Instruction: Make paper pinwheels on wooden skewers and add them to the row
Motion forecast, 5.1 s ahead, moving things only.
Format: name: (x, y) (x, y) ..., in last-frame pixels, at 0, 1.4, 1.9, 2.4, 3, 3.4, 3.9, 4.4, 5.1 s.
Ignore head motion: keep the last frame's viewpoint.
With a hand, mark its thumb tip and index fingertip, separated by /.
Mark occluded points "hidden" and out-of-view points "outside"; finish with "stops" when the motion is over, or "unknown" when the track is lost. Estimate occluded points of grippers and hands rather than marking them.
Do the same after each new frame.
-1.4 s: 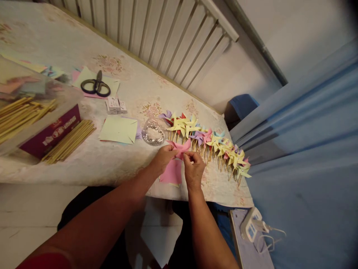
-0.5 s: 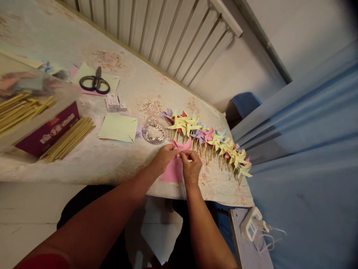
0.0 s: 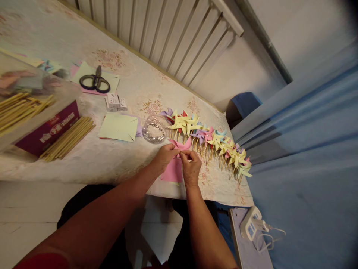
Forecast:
pink paper pinwheel: (181, 148) (181, 147) (183, 150) (183, 151) (184, 152) (183, 153) (183, 153) (182, 156) (173, 156)
left hand: (182, 151)/(176, 154) (179, 150)/(174, 153) (181, 151)/(174, 154) (182, 152)/(177, 153) (184, 155)/(181, 155) (186, 154)/(180, 153) (183, 155)/(179, 152) (185, 156)/(182, 154) (177, 158)/(173, 155)
right hand: (183, 152)/(181, 155) (182, 151)/(181, 153) (182, 152)/(184, 158) (183, 153)/(185, 159) (185, 155)/(184, 157) (190, 154)/(188, 156) (193, 168)/(190, 166) stops

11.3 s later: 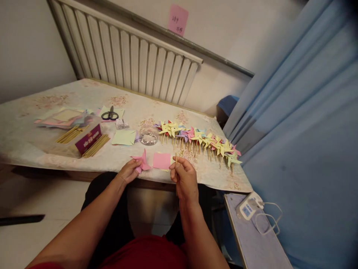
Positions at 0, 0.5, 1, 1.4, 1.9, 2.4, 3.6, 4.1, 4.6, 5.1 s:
right hand: (175, 163)/(174, 159) (181, 164)/(180, 168) (181, 163)/(181, 168) (180, 164)/(180, 168) (180, 164)/(181, 169) (181, 164)/(181, 169) (180, 164)/(180, 167) (180, 164)/(179, 166) stops

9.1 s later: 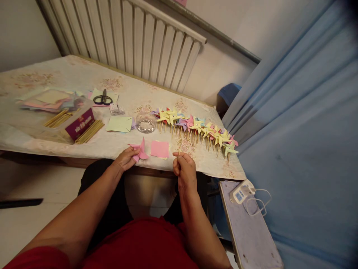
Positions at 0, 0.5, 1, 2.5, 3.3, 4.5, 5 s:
pink paper pinwheel: (140, 151) (140, 151) (156, 160) (154, 166) stops
wooden skewer: (178, 164) (179, 164) (174, 171) (163, 174) stops
left hand: (142, 151)/(141, 148) (142, 151)/(142, 148) (158, 158)/(154, 160) (159, 163)/(160, 165) stops
right hand: (177, 156)/(175, 154) (177, 156)/(174, 153) (173, 158)/(171, 153) (160, 165)/(162, 165) stops

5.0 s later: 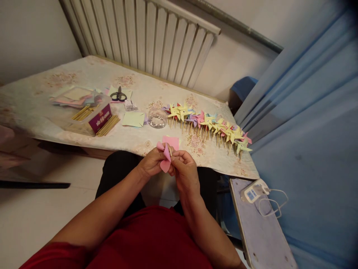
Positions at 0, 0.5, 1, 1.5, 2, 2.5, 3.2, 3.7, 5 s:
pink paper pinwheel: (166, 156) (165, 156) (164, 157) (164, 156) (162, 157) (162, 158) (163, 158) (163, 159) (166, 146)
left hand: (171, 155)/(171, 156) (170, 155)/(170, 155) (169, 155)/(167, 155) (169, 156)/(168, 157) (168, 157)/(164, 156) (168, 157)/(163, 156) (169, 157)/(165, 156) (169, 156)/(164, 155) (167, 146)/(164, 143)

